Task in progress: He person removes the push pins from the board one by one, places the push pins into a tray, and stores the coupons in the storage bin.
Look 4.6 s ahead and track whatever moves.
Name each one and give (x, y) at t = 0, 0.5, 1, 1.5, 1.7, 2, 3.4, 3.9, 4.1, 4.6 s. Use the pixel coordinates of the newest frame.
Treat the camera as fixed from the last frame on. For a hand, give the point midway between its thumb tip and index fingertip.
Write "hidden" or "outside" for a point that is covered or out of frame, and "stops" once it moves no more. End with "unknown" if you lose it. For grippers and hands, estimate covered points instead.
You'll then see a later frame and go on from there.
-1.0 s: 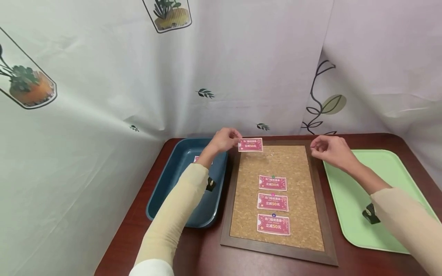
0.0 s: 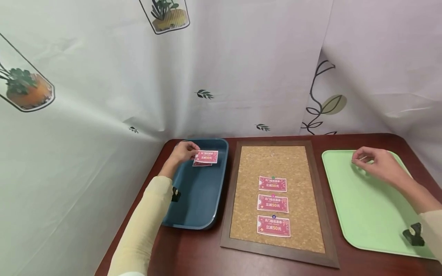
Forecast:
pink coupon: (207, 156) (202, 160) (200, 163) stops
small gray push pin: (353, 161) (360, 168) (356, 166) stops
left hand: (194, 152) (189, 155) (187, 158) (188, 160) (188, 160) (188, 160) (203, 138) (216, 136) (223, 137) (240, 146)
right hand: (355, 162) (363, 168) (359, 167) (358, 167) (358, 166) (359, 166) (348, 141) (324, 141) (310, 147) (286, 163)

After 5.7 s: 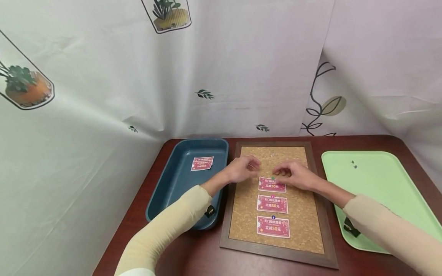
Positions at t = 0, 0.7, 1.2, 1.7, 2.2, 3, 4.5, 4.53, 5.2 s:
left hand: (258, 171) (268, 173) (268, 176) (263, 178) stops

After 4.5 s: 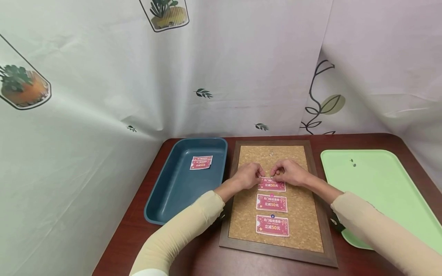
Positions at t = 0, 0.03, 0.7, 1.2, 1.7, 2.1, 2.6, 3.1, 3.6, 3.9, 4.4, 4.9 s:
pink coupon: (272, 184) (272, 184) (272, 184) (272, 184) (272, 184) (272, 184) (272, 184) (272, 184) (272, 184) (272, 183) (264, 170) (238, 157)
green push pin: (272, 178) (272, 178) (272, 178) (272, 177) (272, 176) (272, 177) (272, 176) (272, 176) (273, 175) (274, 173) (282, 167) (305, 160)
left hand: (260, 180) (260, 180) (260, 180) (260, 180) (260, 180) (260, 180) (260, 180) (260, 180) (261, 180) (261, 178) (253, 165) (225, 153)
right hand: (271, 179) (271, 179) (271, 179) (271, 179) (271, 180) (271, 179) (271, 179) (272, 179) (272, 178) (273, 176) (282, 169) (305, 162)

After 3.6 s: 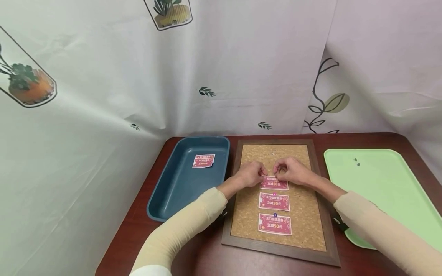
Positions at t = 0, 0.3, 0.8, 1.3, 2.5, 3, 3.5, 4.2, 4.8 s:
pink coupon: (274, 183) (274, 182) (267, 169) (241, 156) (202, 163) (202, 165) stops
green push pin: (276, 174) (277, 172) (285, 166) (309, 160) (351, 163) (355, 165) (358, 167) stops
left hand: (263, 179) (264, 177) (255, 164) (227, 151) (188, 158) (188, 160) (189, 162) (189, 161) (187, 157)
right hand: (275, 177) (276, 175) (285, 168) (308, 161) (352, 163) (357, 166) (359, 167) (362, 170) (362, 170)

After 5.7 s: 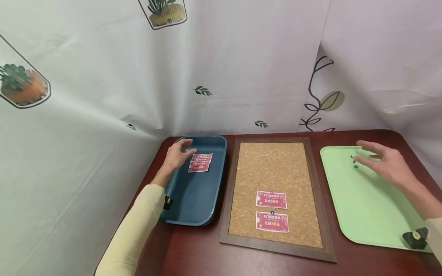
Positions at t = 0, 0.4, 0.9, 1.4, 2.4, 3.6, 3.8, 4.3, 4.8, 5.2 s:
left hand: (189, 146) (202, 142) (225, 150) (244, 168) (259, 194) (260, 195) (259, 194) (259, 192) (261, 195) (261, 195)
right hand: (357, 151) (340, 147) (309, 161) (283, 181) (270, 193) stops

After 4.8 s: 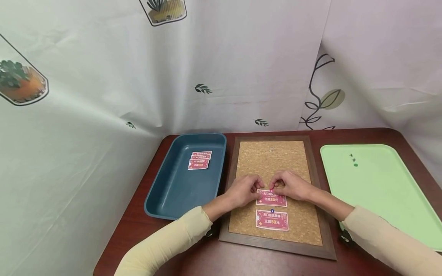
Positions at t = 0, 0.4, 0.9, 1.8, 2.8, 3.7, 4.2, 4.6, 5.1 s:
pink coupon: (271, 199) (271, 199) (271, 199) (271, 199) (271, 199) (271, 198) (272, 199) (272, 196) (270, 189)
pink push pin: (271, 191) (271, 191) (271, 191) (272, 190) (272, 190) (271, 190) (272, 189) (274, 187) (280, 181)
right hand: (270, 192) (270, 192) (270, 192) (270, 192) (270, 192) (270, 193) (271, 192) (273, 190) (278, 185)

